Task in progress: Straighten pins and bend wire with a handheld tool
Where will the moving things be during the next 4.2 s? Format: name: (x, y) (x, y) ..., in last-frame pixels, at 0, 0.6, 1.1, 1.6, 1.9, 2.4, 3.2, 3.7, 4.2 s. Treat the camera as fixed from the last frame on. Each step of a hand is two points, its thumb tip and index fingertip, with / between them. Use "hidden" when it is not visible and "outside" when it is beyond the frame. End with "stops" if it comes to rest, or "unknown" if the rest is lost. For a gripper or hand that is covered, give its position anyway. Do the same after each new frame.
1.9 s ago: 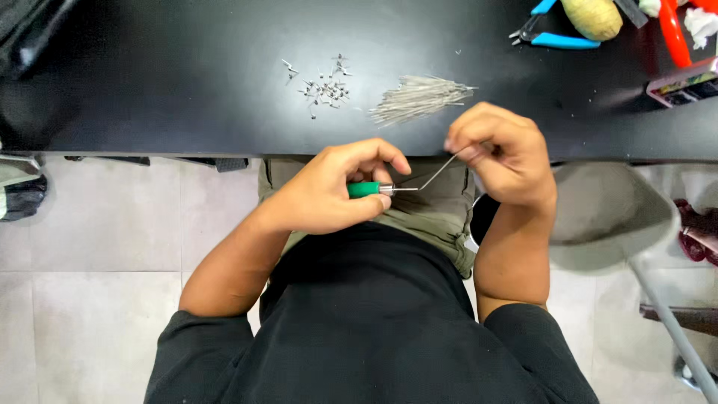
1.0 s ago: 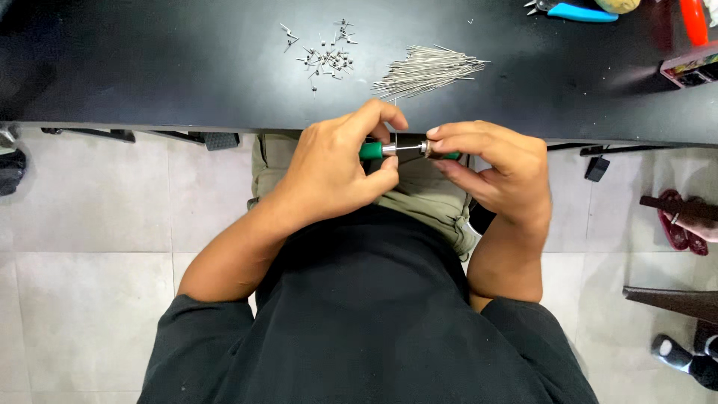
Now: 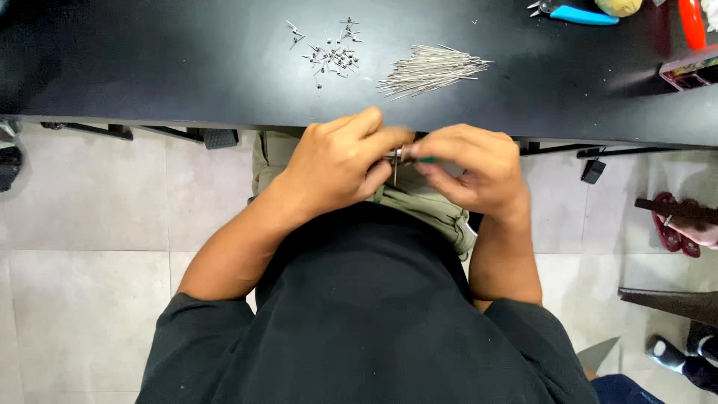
green-handled coiling rod: (386, 156) (393, 157) (383, 149) (299, 69) (345, 128) (373, 150) (383, 158) (381, 154) (398, 160)
green winding tool with metal head: (416, 156) (424, 153) (420, 148) hidden hidden hidden (465, 124) (430, 152) (427, 161)
thin metal wire: (396, 168) (404, 154) (400, 147) (326, 55) hidden hidden hidden hidden hidden
left hand: (382, 152)/(390, 150) (386, 150)/(405, 144) (383, 153)/(413, 105) (336, 66)/(310, 36) (374, 117)/(378, 94) (397, 153)/(412, 138) (397, 170)/(415, 152) (398, 166)/(403, 136) (398, 164)/(411, 144)
right hand: (417, 158)/(410, 152) (433, 130)/(436, 173) (427, 143)/(417, 148) (450, 87)/(452, 75) (460, 60)/(459, 69) (442, 108)/(441, 115) (448, 137)/(445, 100) (433, 152)/(434, 157) (445, 130)/(439, 180)

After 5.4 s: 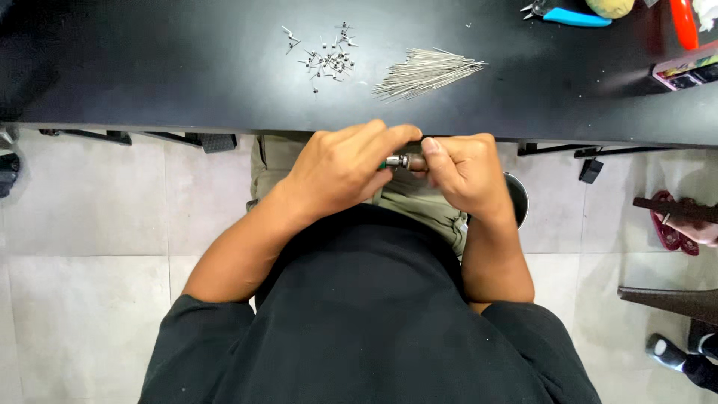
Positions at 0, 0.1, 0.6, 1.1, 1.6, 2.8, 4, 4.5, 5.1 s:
green-handled coiling rod: (388, 162) (384, 158) (298, 73) (358, 158) (379, 176) (366, 145) (372, 169) (374, 169) (387, 164)
green winding tool with metal head: (420, 163) (416, 156) hidden hidden hidden (427, 140) (410, 170) (407, 169) (416, 164)
thin metal wire: hidden hidden hidden hidden (416, 167) (387, 137) (388, 182) (392, 162) (403, 163)
left hand: (388, 164)/(413, 128) (387, 159)/(413, 128) (339, 74)/(311, 42) (388, 156)/(391, 143) (402, 184)/(420, 172) (383, 157)/(388, 128) (381, 173)/(391, 162) (377, 167)/(405, 135) (381, 164)/(412, 130)
right hand: (429, 142)/(427, 178) (429, 138)/(430, 178) (457, 87)/(456, 73) (455, 76)/(456, 88) (408, 165)/(414, 156) (431, 144)/(431, 138) (411, 174)/(404, 170) (408, 171)/(405, 158) (425, 143)/(426, 191)

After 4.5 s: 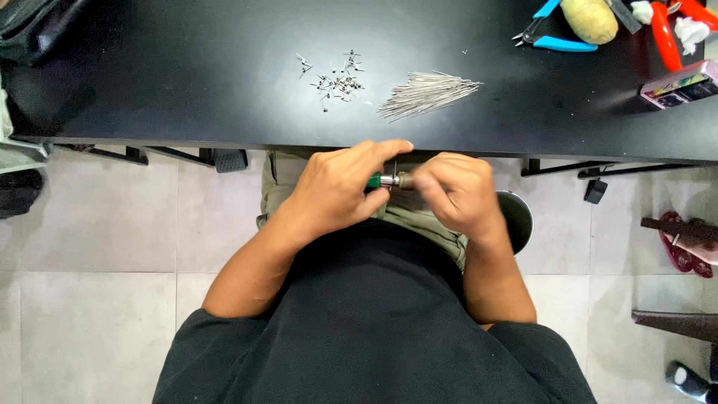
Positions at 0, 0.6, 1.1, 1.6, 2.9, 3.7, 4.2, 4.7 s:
green-handled coiling rod: (378, 181) (390, 177) (328, 111) (361, 156) (376, 165) (391, 169) (386, 167) (392, 171)
green winding tool with metal head: (409, 181) (417, 177) (511, 103) hidden (427, 159) (411, 168) (417, 167) (420, 171)
thin metal wire: hidden hidden hidden hidden (395, 156) (396, 176) (402, 162) (407, 170)
left hand: (381, 180)/(406, 149) (385, 178)/(413, 145) (362, 115)/(351, 65) (383, 149)/(390, 136) (390, 179)/(396, 149) (385, 164)/(389, 162) (386, 161)/(412, 136) (391, 170)/(412, 140)
right hand: (410, 183)/(408, 171) (425, 157)/(427, 203) (496, 103)/(483, 82) (460, 79)/(454, 89) (425, 165)/(427, 160) (412, 178)/(409, 165) (418, 166)/(412, 163) (429, 150)/(428, 191)

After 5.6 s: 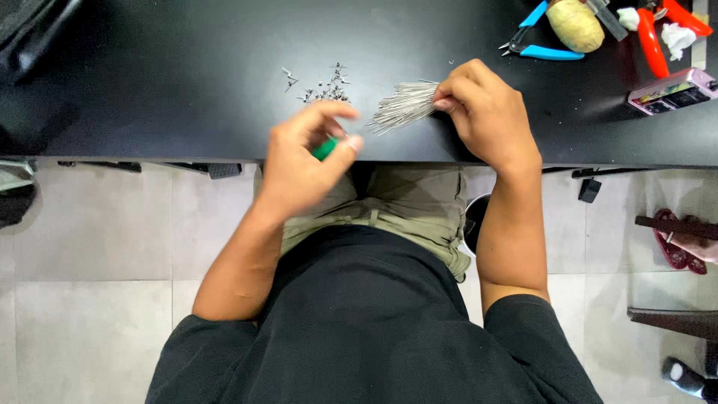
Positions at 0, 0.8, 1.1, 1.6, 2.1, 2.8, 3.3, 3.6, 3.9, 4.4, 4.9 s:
green-handled coiling rod: (326, 148) (370, 188) (369, 172) (366, 174) (379, 183) (373, 181) (376, 185) (369, 175) (316, 123) (330, 146) (356, 168)
green winding tool with metal head: hidden hidden (427, 167) (414, 169) (413, 179) (408, 178) (406, 184) (410, 171) (499, 99) hidden hidden
thin metal wire: hidden (402, 177) (388, 164) (387, 169) (395, 181) (390, 174) (393, 184) (387, 171) hidden hidden hidden
left hand: (354, 136)/(351, 111) (390, 196)/(407, 182) (384, 181)/(389, 163) (380, 184)/(386, 158) (388, 199)/(396, 160) (378, 187)/(398, 166) (376, 186)/(401, 155) (373, 181)/(395, 131) (349, 126)/(336, 77) (361, 137)/(349, 109) (383, 165)/(386, 146)
right hand: (441, 100)/(440, 100) (404, 167)/(411, 173) (423, 176)/(420, 146) (415, 174)/(411, 172) (423, 157)/(425, 203) (403, 189)/(399, 175) (408, 168)/(420, 201) (415, 166)/(407, 171) (480, 103)/(468, 78) (426, 109)/(426, 108) (442, 100)/(438, 103)

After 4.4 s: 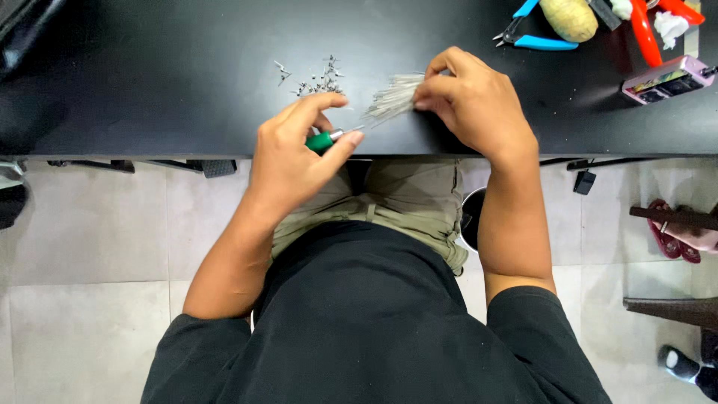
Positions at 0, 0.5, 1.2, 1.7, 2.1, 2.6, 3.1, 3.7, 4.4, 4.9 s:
green-handled coiling rod: (323, 140) (350, 162) (365, 185) (358, 169) (367, 174) (368, 171) (369, 176) (356, 166) hidden hidden
green winding tool with metal head: hidden hidden hidden (416, 162) (404, 173) (401, 168) (404, 173) (408, 161) hidden hidden
thin metal wire: hidden hidden (397, 173) (375, 161) (386, 190) (385, 165) (387, 175) (377, 164) (351, 105) (351, 105)
left hand: (354, 131)/(341, 103) (377, 159)/(379, 140) (385, 190)/(403, 178) (373, 180)/(377, 150) (376, 187)/(384, 159) (374, 172)/(391, 150) (371, 178)/(396, 145) (362, 174)/(381, 122) unknown
right hand: (419, 102)/(420, 101) (436, 92)/(431, 96) (398, 176)/(408, 176) (406, 167)/(408, 160) (403, 175)/(402, 176) (398, 172)/(395, 164) (412, 152)/(411, 186) (409, 163)/(403, 156) (422, 99)/(415, 94) (419, 100)/(416, 99)

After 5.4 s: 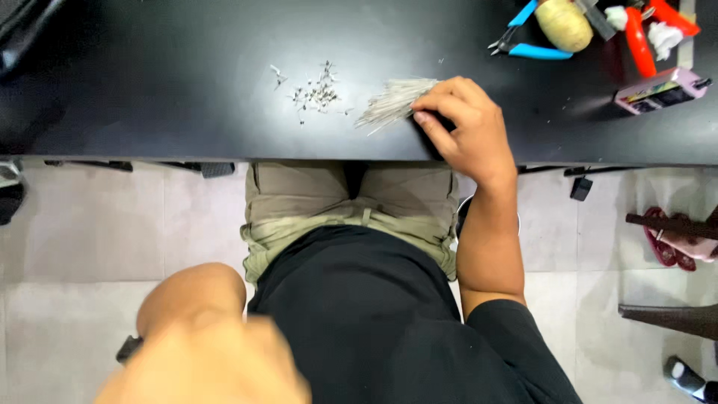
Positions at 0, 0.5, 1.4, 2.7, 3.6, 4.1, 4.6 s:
green-handled coiling rod: hidden (345, 174) (360, 181) (358, 172) (366, 184) (368, 183) (372, 185)
green winding tool with metal head: hidden hidden hidden (417, 169) (400, 182) stops
thin metal wire: hidden hidden (404, 160) (376, 153) (381, 197) (385, 178) (389, 182)
right hand: (417, 115)/(414, 113) (417, 104)/(417, 107) (421, 142)/(419, 147) (406, 176)/(413, 168) (400, 184)/(392, 176) (402, 174)/(402, 182) (410, 169)/(405, 193)

